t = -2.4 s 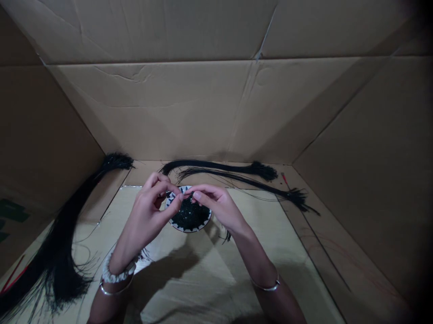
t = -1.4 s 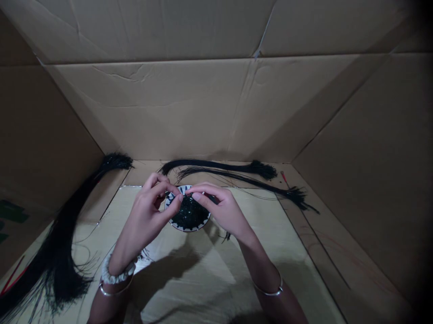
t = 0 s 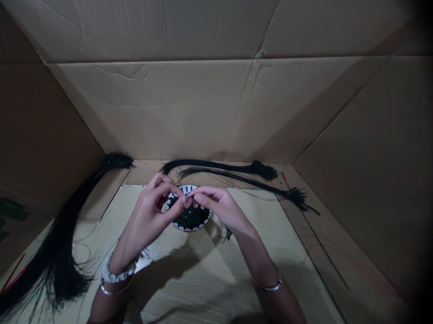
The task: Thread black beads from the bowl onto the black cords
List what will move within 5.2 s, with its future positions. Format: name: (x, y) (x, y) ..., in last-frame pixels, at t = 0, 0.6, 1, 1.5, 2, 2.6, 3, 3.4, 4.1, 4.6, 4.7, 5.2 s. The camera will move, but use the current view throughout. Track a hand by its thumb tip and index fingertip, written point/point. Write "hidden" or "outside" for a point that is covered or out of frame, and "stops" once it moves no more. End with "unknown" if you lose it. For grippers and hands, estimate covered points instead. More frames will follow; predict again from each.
right hand: (192, 194)/(184, 196) (193, 194)/(184, 197) (192, 197)/(185, 197) (190, 198)/(187, 198) (194, 196)/(192, 203) (195, 192)/(190, 199) (194, 208)/(192, 196) (193, 197)/(192, 199) (193, 188)/(182, 186) (192, 190)/(180, 189) stops

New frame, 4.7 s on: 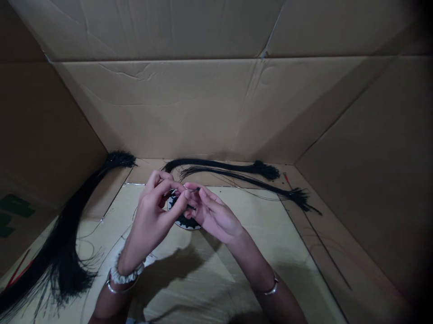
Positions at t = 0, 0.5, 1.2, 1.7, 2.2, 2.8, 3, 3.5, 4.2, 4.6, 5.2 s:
right hand: (196, 188)/(184, 187) (196, 191)/(186, 187) (196, 192)/(186, 186) (199, 195)/(186, 189) stops

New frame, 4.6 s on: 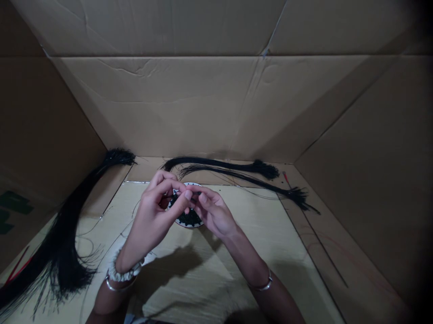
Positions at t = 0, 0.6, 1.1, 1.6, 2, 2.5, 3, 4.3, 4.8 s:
right hand: (198, 194)/(188, 188) (198, 195)/(184, 187) (199, 192)/(187, 186) (197, 191)/(196, 190) (198, 191)/(196, 194) (199, 192)/(198, 195) (189, 199)/(187, 192) unknown

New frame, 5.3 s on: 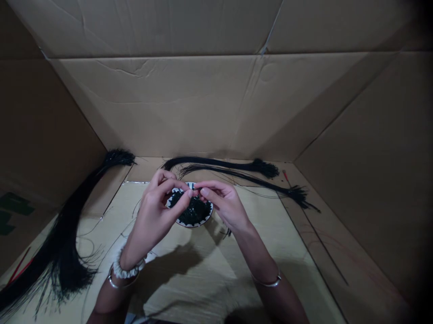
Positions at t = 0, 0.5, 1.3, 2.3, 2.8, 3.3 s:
right hand: (199, 189)/(194, 184) (198, 190)/(194, 184) (198, 190)/(193, 187) (199, 192)/(193, 189) (196, 191)/(194, 189) (197, 190)/(197, 194)

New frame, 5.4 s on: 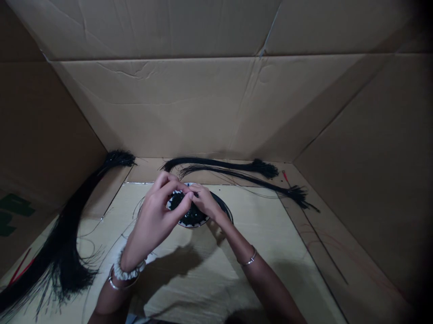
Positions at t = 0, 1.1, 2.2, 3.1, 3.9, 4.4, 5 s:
right hand: (184, 192)/(181, 195) (199, 185)/(192, 188) (198, 188)/(191, 193) (197, 190)/(190, 195) (195, 192)/(191, 196) (195, 191)/(192, 199) (195, 192)/(191, 200)

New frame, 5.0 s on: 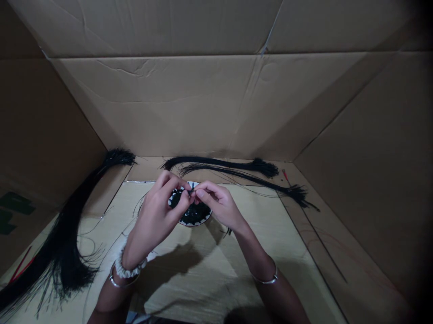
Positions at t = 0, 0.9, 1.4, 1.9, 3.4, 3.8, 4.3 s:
small bunch of black cords: (191, 191) (196, 193) (195, 192) (196, 190) (199, 193) stops
left hand: (188, 190)/(190, 192) (196, 196)/(197, 201) (195, 193)/(195, 196) (194, 191)/(195, 181) (196, 200)/(196, 203) (198, 201)/(199, 204) (198, 205)/(201, 195)
right hand: (195, 191)/(192, 198) (198, 188)/(197, 192) (196, 190)/(195, 189) (197, 187)/(197, 188) (205, 181)/(206, 182) stops

